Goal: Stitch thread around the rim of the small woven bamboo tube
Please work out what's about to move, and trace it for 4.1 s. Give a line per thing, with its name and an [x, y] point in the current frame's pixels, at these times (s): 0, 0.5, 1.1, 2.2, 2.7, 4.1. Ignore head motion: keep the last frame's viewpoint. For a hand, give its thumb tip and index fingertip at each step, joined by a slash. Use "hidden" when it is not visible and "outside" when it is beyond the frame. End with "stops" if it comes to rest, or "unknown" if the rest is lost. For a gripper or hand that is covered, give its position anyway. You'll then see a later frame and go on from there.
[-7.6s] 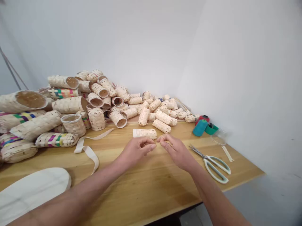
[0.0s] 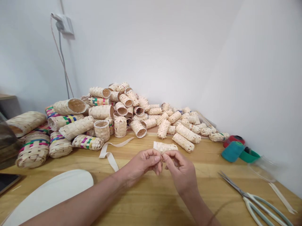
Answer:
sewing needle: [161, 157] [161, 157] [161, 157] [161, 157] [161, 155] [171, 146]
left hand: [162, 157]/[161, 162] [162, 157]/[161, 162] [162, 157]/[161, 162] [163, 158]/[161, 162] [163, 156]/[159, 153] [160, 153]/[156, 156]
right hand: [164, 155]/[162, 160] [164, 156]/[163, 161] [165, 156]/[163, 161] [164, 156]/[162, 161] [163, 155]/[161, 160] [173, 147]/[168, 147]

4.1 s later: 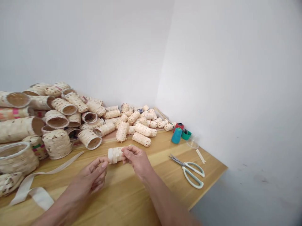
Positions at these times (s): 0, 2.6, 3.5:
sewing needle: [123, 149] hidden [139, 75]
length of thin thread: [115, 156] [187, 56] hidden
right hand: [123, 150]/[121, 151] [188, 20]/[188, 18] [142, 73]/[133, 55]

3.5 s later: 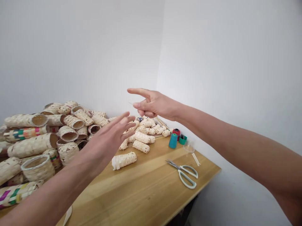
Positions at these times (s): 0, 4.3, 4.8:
right hand: [133, 105]/[127, 90] [167, 132]/[167, 132] [169, 118]/[169, 117]

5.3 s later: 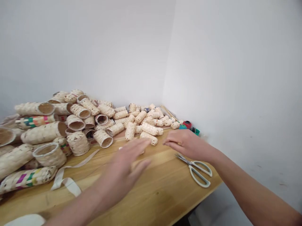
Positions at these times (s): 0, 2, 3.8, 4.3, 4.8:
white-handled scissors: [194, 168] [192, 168] [183, 154] [199, 157] [204, 158]
right hand: [166, 143]/[164, 149] [194, 174]/[191, 169] [180, 157]/[180, 161] [202, 160]/[196, 153] [172, 161]/[167, 157]

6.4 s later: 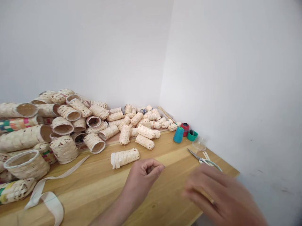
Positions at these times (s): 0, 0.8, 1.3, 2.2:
length of thin thread: [172, 177] [163, 183] [161, 182] [153, 175]
left hand: [165, 166]/[162, 175] [161, 180]/[163, 188] [163, 187]/[162, 201] [150, 168]/[151, 178]
right hand: [180, 187]/[181, 189] [170, 181]/[167, 190] [165, 176]/[158, 176] [161, 178]/[162, 187]

